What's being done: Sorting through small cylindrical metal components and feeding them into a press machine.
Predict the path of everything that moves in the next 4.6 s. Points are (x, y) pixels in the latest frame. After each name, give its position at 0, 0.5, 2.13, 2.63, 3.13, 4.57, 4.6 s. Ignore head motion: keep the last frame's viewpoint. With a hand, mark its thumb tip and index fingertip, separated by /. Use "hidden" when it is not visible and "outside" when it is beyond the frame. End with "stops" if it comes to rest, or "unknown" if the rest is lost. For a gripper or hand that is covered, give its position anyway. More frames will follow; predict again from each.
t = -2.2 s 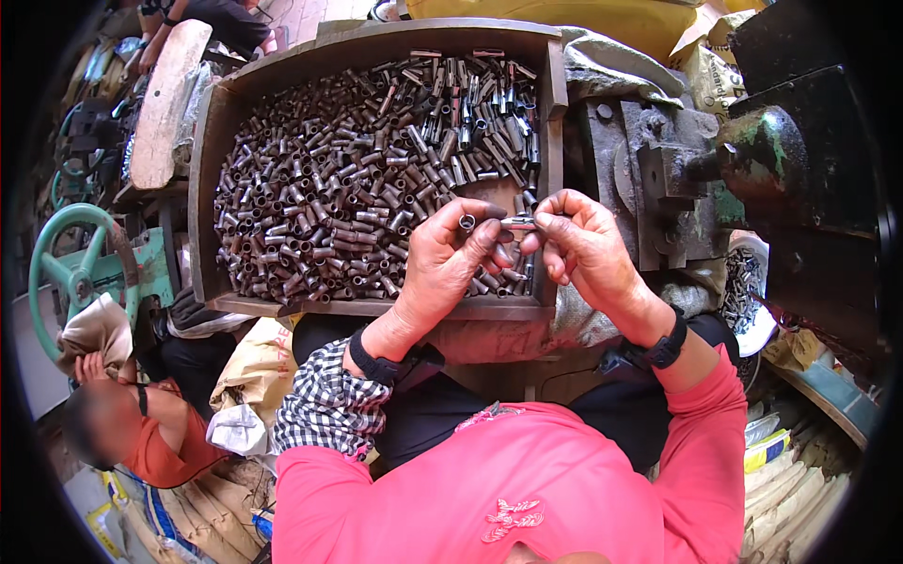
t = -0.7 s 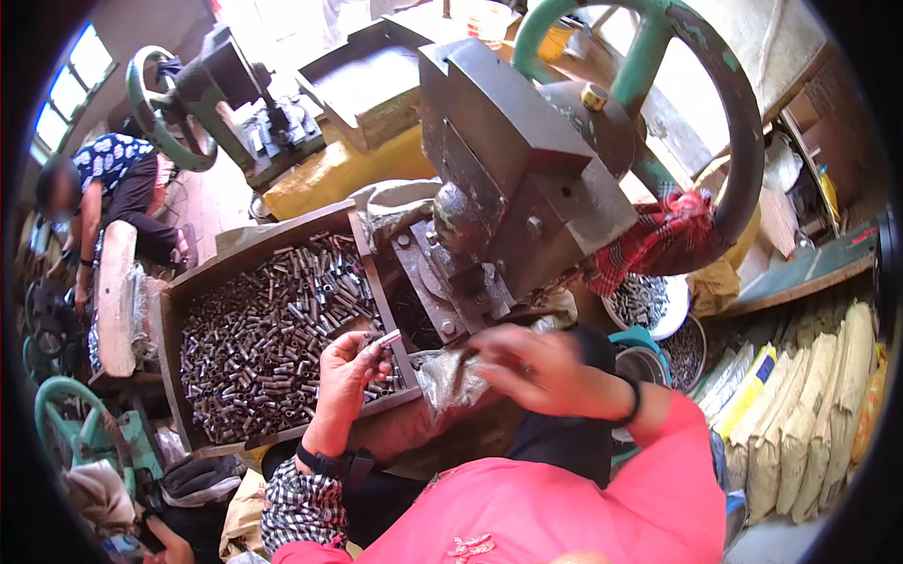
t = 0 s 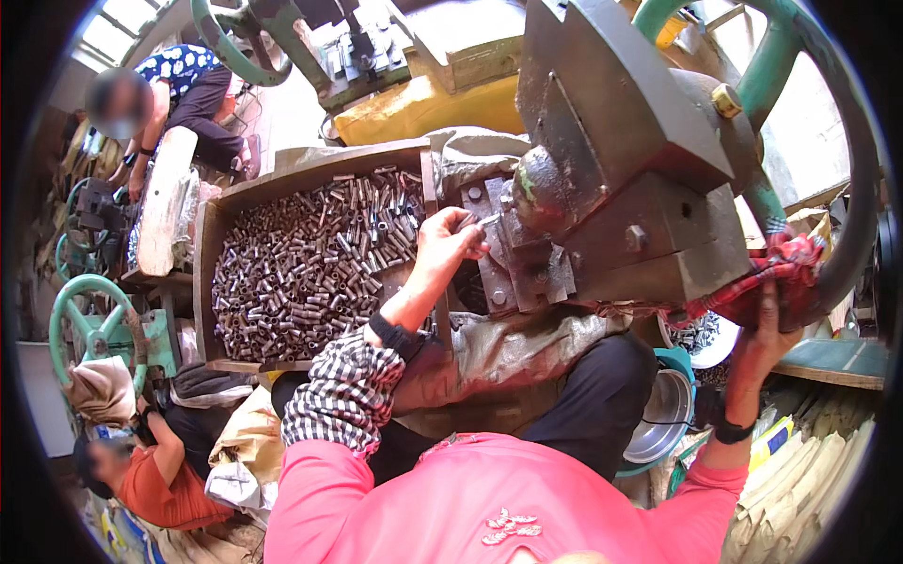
small metal tube: (464, 221) (469, 234) (505, 235) (502, 237) hidden hidden hidden
green press handwheel with red plaid cloth: (748, 148) (795, 170) hidden (774, 190) hidden hidden hidden
left hand: (479, 226)/(477, 223) (481, 241)/(480, 238) (500, 236)/(506, 230) (502, 236)/(500, 231) (393, 311)/(389, 298) (395, 323)/(392, 318) (397, 322)/(393, 317)
right hand: (766, 283)/(795, 258) (861, 218)/(854, 170) unknown

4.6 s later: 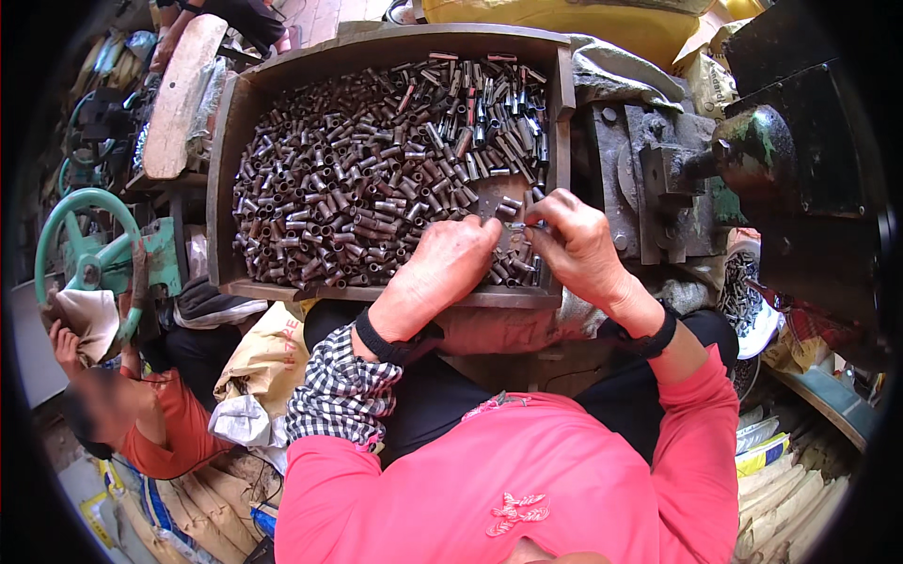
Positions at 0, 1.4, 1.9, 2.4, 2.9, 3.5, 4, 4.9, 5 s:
small metal tube: (536, 226) (531, 241) (515, 234) (442, 179) hidden hidden (484, 198) (519, 232) (517, 240)
small metal tube: hidden hidden hidden hidden (533, 172) (542, 208) (535, 220) (533, 229) (535, 239)
left hand: (483, 247)/(479, 240) (523, 250)/(533, 229) (516, 252)/(532, 210) (443, 195)/(453, 175) (492, 228)/(493, 206) (504, 235)/(493, 221) (504, 210)/(514, 205) (531, 237)/(533, 216) (532, 249)/(537, 226)
right hand: (531, 231)/(537, 221) (546, 232)/(546, 226) (522, 230)/(523, 220) (508, 153)/(500, 141) (543, 178)/(549, 168) (555, 217)/(558, 211) (554, 225)/(552, 217) (555, 221)/(557, 212) (551, 234)/(553, 224)

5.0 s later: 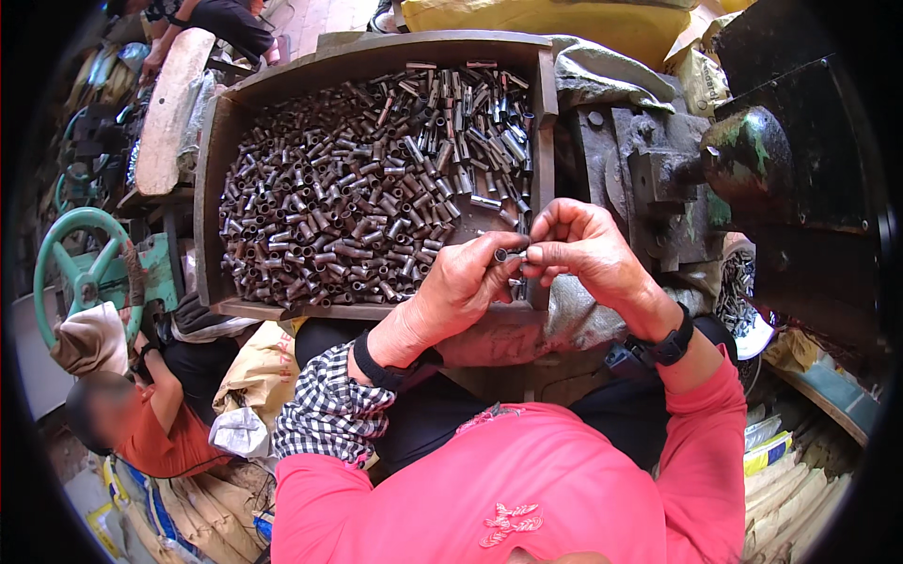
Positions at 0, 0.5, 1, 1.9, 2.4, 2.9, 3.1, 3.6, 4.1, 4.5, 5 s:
small metal tube: (501, 255) (432, 197) hidden hidden (440, 267) (449, 291) (452, 293) (470, 338) (497, 361) (475, 306) (566, 144)
small metal tube: (519, 254) (448, 198) hidden hidden (456, 267) (465, 290) (467, 292) (495, 332) (513, 357) (495, 302) (579, 145)
small metal tube: hidden hidden (503, 184) (530, 235) (509, 298) (507, 309) (511, 310) (529, 344) (541, 371) (536, 311) (604, 155)
left hand: (516, 264)/(521, 240) (434, 202)/(450, 189) (446, 231)/(453, 209) (475, 239)/(477, 227) (476, 283)/(475, 278) (475, 299)/(487, 289) (482, 303)/(492, 292) (513, 347)/(517, 338) (534, 373)/(537, 362) (522, 316)/(522, 304) (596, 161)/(590, 154)
right hand: (535, 249)/(538, 237) (512, 202)/(512, 194) (508, 193)/(521, 184) (539, 250)/(540, 237) (525, 308)/(518, 299) (528, 316)/(520, 312) (535, 311)/(524, 309) (549, 341)/(547, 338) (553, 380)/(553, 367) unknown

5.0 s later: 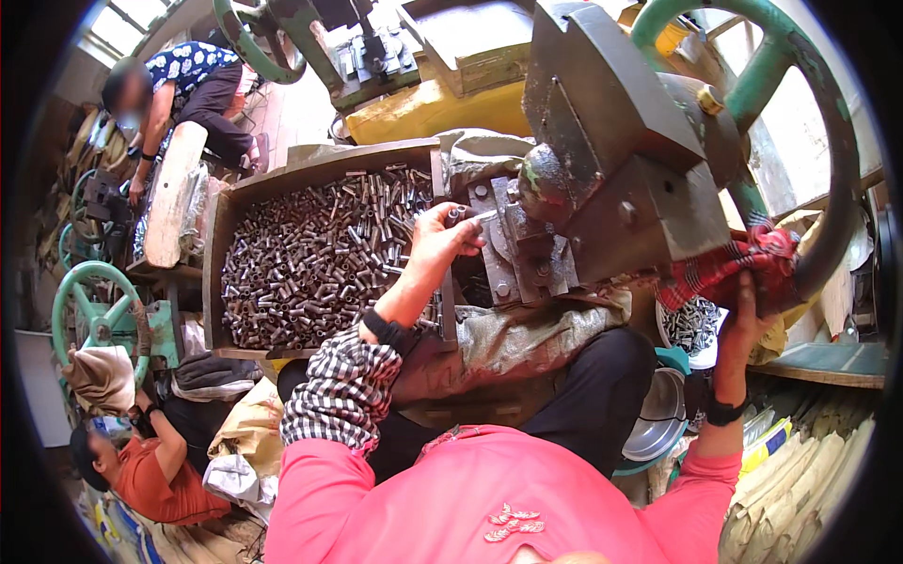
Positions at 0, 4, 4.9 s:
small metal tube: (454, 214) (505, 232) hidden
green press handwheel with red plaid cloth: (741, 141) hidden (762, 229)
left hand: (477, 222)/(476, 218) (506, 230)/(506, 228) (407, 299)/(407, 282)

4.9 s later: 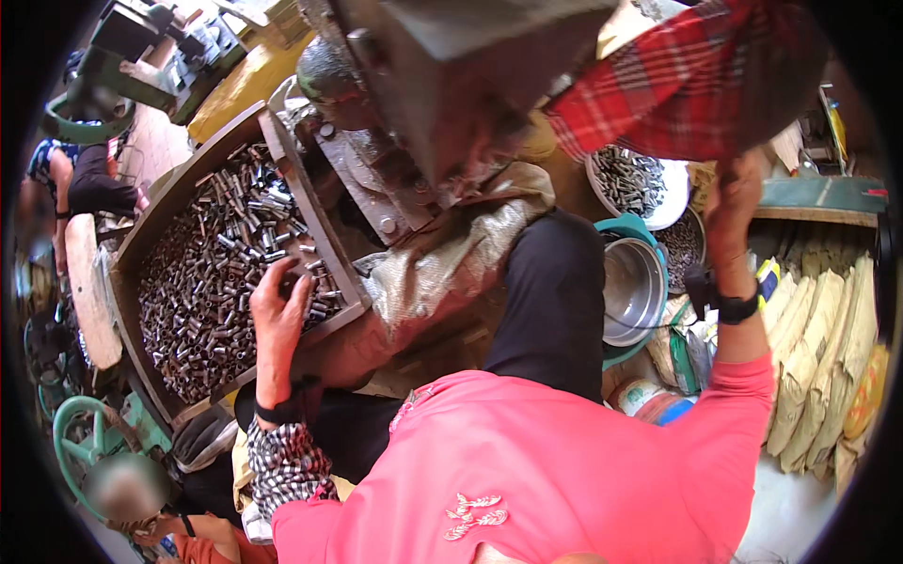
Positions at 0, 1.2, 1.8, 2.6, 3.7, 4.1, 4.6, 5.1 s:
green press handwheel with red plaid cloth: (691, 49) (647, 25) (647, 25) (647, 25) (647, 25) (647, 25) hidden hidden
empty steel bowl: (626, 292) (710, 248) (687, 258) (691, 246) stops
left hand: (302, 281)/(294, 263) (280, 288)/(274, 280) (278, 294)/(273, 287) (278, 304)/(266, 287) (288, 302)/(290, 294) (293, 293)/(286, 284) (288, 271)/(297, 259) (291, 271)/(300, 257)
right hand: (721, 151)/(722, 131) (696, 282)/(696, 281) (674, 285)/(672, 282) (666, 257)/(662, 258) (291, 246)/(284, 240) (314, 258)/(311, 247) (318, 261)/(312, 257) (315, 258)/(312, 249)

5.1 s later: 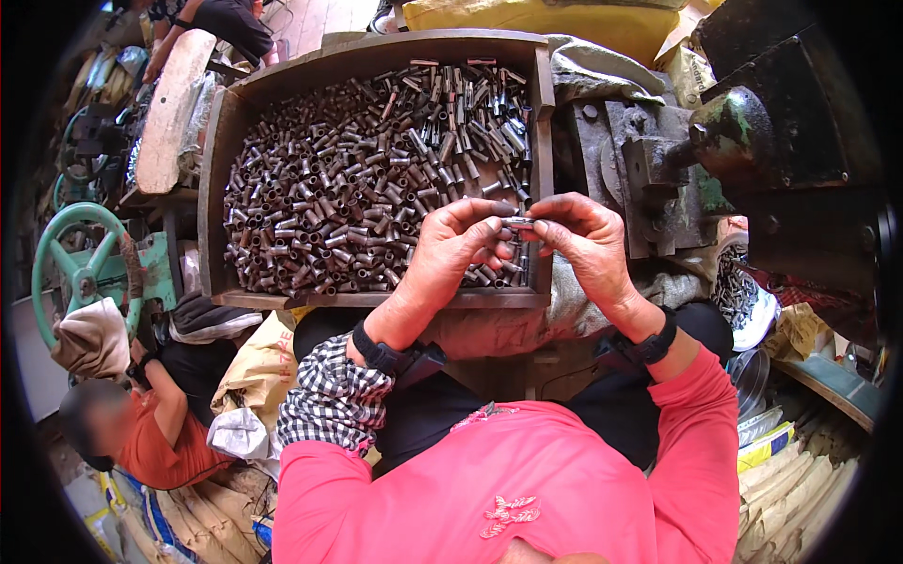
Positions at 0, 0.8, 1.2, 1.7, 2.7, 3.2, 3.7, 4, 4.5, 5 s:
small metal tube: (518, 224) (525, 257) (497, 230) (486, 222) (465, 205) (467, 206) (470, 208) (505, 247) (487, 240) (436, 181)
small metal tube: hidden hidden hidden hidden (509, 231) (508, 223) (511, 221) (520, 238) (509, 245) (450, 180)
left hand: (496, 220)/(506, 211) (522, 270)/(524, 256) (498, 244)/(502, 226) (466, 218)/(472, 198) (479, 222)/(488, 214) (487, 218)/(494, 209) (488, 217)/(497, 212) (512, 249)/(515, 226) (507, 259)/(515, 214) (445, 190)/(451, 174)
right hand: (540, 225)/(535, 213) (541, 249)/(540, 242) (518, 212)/(517, 209) (512, 191)/(513, 188) (524, 231)/(521, 233) (529, 220)/(523, 225) (534, 217)/(530, 220) (534, 227)/(537, 225) (524, 239)/(513, 221) (518, 145)/(520, 134)

